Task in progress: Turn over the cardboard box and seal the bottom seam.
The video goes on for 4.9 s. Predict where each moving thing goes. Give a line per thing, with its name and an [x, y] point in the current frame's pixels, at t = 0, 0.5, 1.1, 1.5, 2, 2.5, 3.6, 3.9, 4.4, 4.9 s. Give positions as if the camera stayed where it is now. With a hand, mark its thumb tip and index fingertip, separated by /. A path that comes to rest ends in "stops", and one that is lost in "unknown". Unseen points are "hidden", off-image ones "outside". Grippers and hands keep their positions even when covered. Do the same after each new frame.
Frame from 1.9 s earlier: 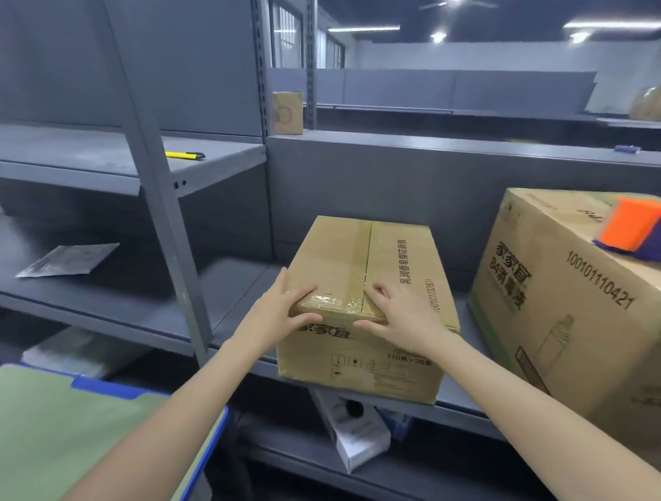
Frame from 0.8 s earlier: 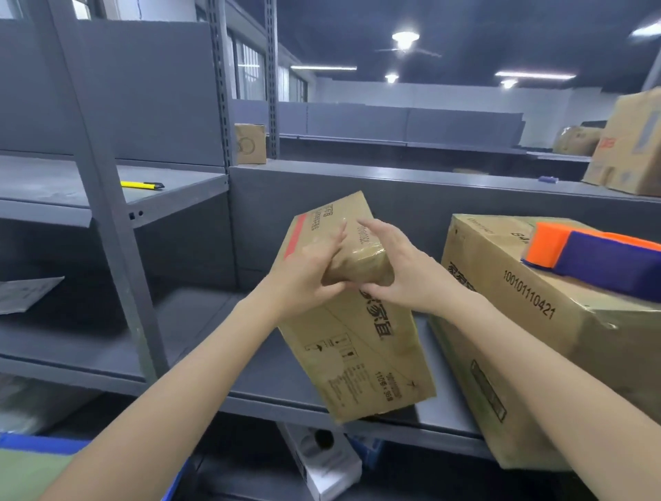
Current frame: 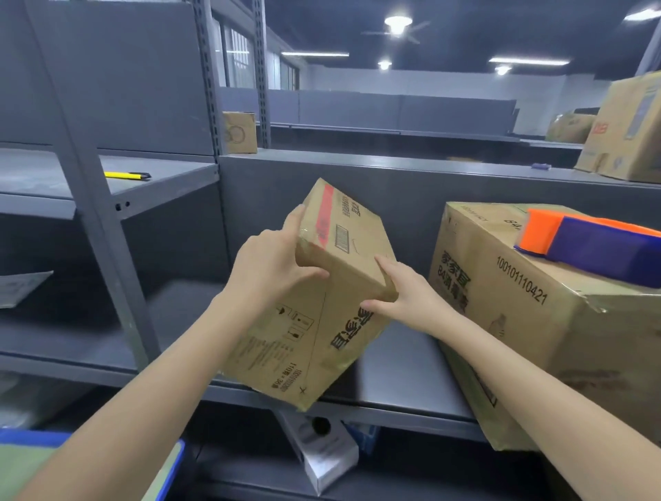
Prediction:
cardboard box with red stripe: [315, 294] [331, 295] [332, 316] [334, 316] [338, 340] [341, 341] [330, 327] [326, 326] [325, 320] [325, 320]
orange and blue tape dispenser: [591, 246] [591, 246] [591, 246] [591, 246] [591, 246] [591, 246] [591, 246] [591, 246] [591, 246] [546, 241]
left hand: [327, 267]/[301, 199] [338, 306]/[340, 243] [342, 318]/[336, 295] [309, 295]/[299, 283] [324, 321]/[307, 332] [300, 295]/[302, 277] [282, 331]/[284, 290] [294, 311]/[290, 291] [434, 256]/[439, 248] [516, 231]/[528, 209]
right hand: [358, 303]/[376, 250] [340, 284]/[343, 212] [383, 347]/[399, 306] [334, 327]/[350, 299] [384, 343]/[375, 310] [269, 341]/[318, 298] [334, 347]/[328, 303] [333, 342]/[329, 302] [469, 247]/[459, 227] [604, 249]/[592, 232]

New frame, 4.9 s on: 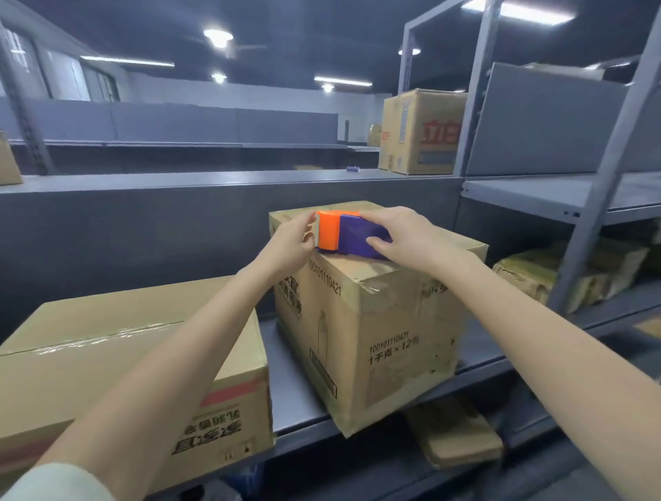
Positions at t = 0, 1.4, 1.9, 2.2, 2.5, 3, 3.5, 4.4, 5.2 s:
cardboard box with red stripe: [124, 382] [124, 382] [124, 382] [124, 382] [124, 382] [124, 382] [124, 382] [132, 374] [136, 372]
orange and blue tape dispenser: [353, 233] [155, 306] [136, 318] [124, 319] [114, 316] [138, 315] [140, 318] [135, 317] [156, 307]
left hand: [312, 233]/[319, 211] [40, 304]/[27, 334] outside outside outside outside [7, 358]/outside [35, 361]/[42, 337] [36, 368]/[18, 337]
right hand: [371, 236]/[364, 223] [99, 314]/[95, 268] [62, 327]/[21, 288] [65, 309]/[9, 286] [48, 307]/outside [47, 321]/[22, 305] [47, 324]/[25, 308] [56, 318]/[27, 308] [102, 301]/[59, 295]

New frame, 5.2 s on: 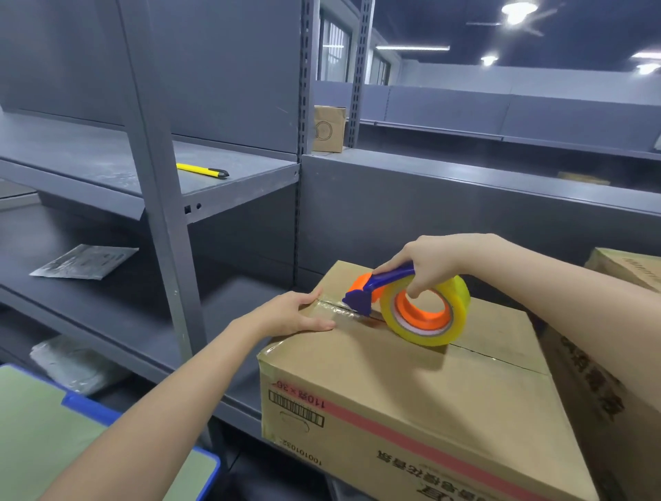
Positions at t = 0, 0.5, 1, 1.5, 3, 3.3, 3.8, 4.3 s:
cardboard box with red stripe: [413, 384] [415, 391] [420, 394] [375, 380] [322, 375] stops
orange and blue tape dispenser: [410, 302] [459, 322] [452, 321] [421, 313] [453, 341] [498, 360] [562, 398] [599, 417]
left hand: [336, 326]/[324, 287] [338, 325]/[328, 287] [380, 349]/[370, 300] [342, 340]/[342, 295] [368, 365]/[372, 313] [365, 363]/[370, 314] [440, 401]/[424, 337] [466, 406]/[454, 340]
right hand: [399, 292]/[366, 269] [445, 313]/[407, 292] [415, 315]/[399, 291] [398, 300]/[379, 276] [427, 325]/[403, 300] [482, 346]/[439, 313] [531, 389]/[487, 341] [570, 405]/[520, 348]

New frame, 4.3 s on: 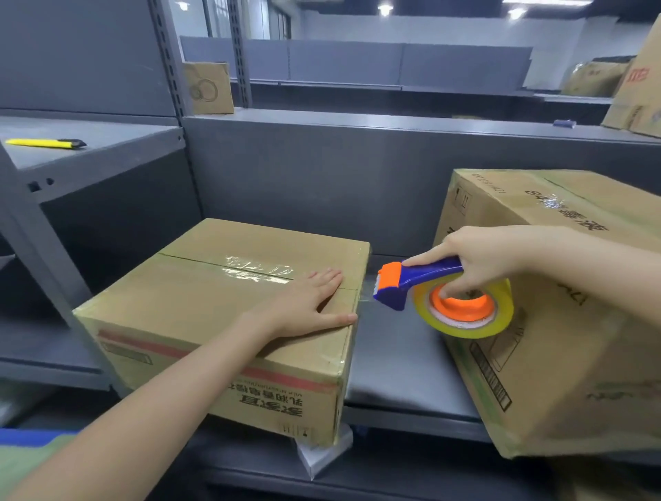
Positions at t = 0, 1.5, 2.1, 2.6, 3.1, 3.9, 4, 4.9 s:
cardboard box with red stripe: [236, 325] [229, 321] [229, 325] [289, 339] [302, 345] [336, 344] [335, 345] [300, 341]
orange and blue tape dispenser: [446, 294] [416, 302] [419, 308] [410, 265] [345, 264] [346, 257] [344, 256] [329, 246]
left hand: [357, 315]/[347, 266] [359, 318]/[351, 269] [356, 319]/[347, 274] [381, 295]/[359, 274] [243, 277]/[255, 274] [275, 312]/[266, 286] [263, 301]/[268, 288] [250, 281]/[243, 271]
right hand: [427, 292]/[393, 259] [378, 307]/[367, 292] [385, 300]/[377, 287] [393, 236]/[382, 219] [332, 301]/[317, 269] [352, 274]/[338, 250] [351, 277]/[334, 253] [271, 392]/[268, 315]

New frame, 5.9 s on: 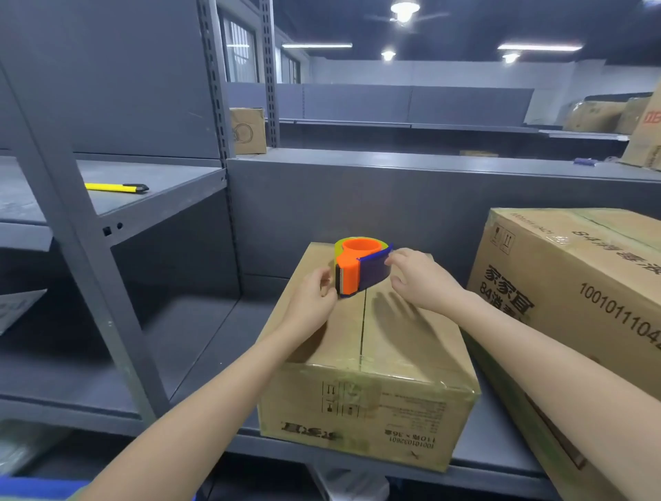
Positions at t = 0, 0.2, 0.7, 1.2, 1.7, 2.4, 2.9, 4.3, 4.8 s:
orange and blue tape dispenser: [362, 264] [359, 264] [356, 264] [371, 268] [402, 284] [401, 296] [396, 297] [385, 299] [374, 302]
left hand: [331, 286]/[329, 263] [321, 285]/[325, 258] [329, 282]/[347, 259] [341, 278]/[359, 264] [359, 272]/[370, 276] [372, 302]/[368, 281] [380, 310]/[363, 286] [339, 301]/[341, 300] [319, 315]/[319, 308]
right hand: [394, 272]/[384, 259] [388, 264]/[371, 239] [380, 264]/[372, 261] [394, 262]/[381, 257] [394, 238]/[392, 248] [387, 251]/[384, 263] [379, 256]/[377, 261] [356, 242]/[369, 266] [362, 309]/[334, 255]

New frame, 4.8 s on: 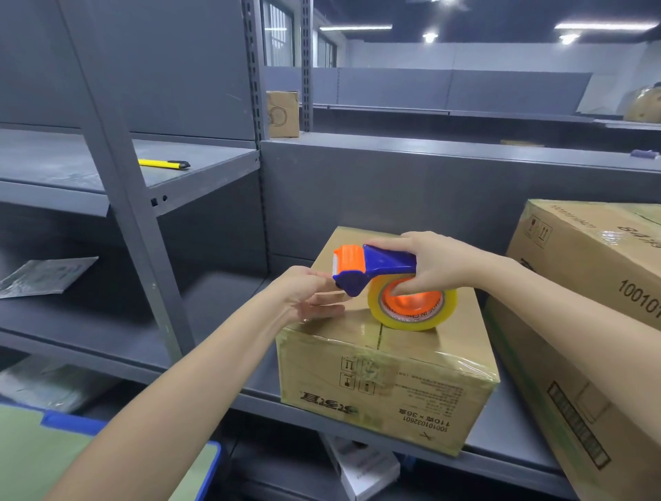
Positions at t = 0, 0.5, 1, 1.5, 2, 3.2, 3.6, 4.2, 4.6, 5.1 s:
cardboard box with red stripe: [385, 346] [385, 346] [385, 346] [385, 346] [385, 346] [385, 346] [390, 343] [369, 344] [372, 339] [369, 338]
orange and blue tape dispenser: [397, 284] [392, 304] [435, 317] [448, 337] [441, 341] [436, 339] [436, 337] [412, 341] [531, 365] [534, 379]
left hand: [341, 293]/[342, 287] [320, 299]/[327, 296] [276, 279]/[279, 280] [270, 299]/[272, 306] [266, 312]/[269, 319] [255, 325]/[278, 319] [318, 349]/[325, 306] [297, 337]/[312, 304] [296, 337]/[310, 302] [344, 375]/[359, 333]
right hand: [384, 290]/[360, 236] [372, 303]/[345, 248] [405, 313]/[374, 247] [414, 339]/[372, 289] [406, 338]/[366, 297] [398, 340]/[362, 301] [401, 342]/[363, 302] [374, 346]/[340, 308] [480, 367]/[429, 324] [482, 371]/[433, 338]

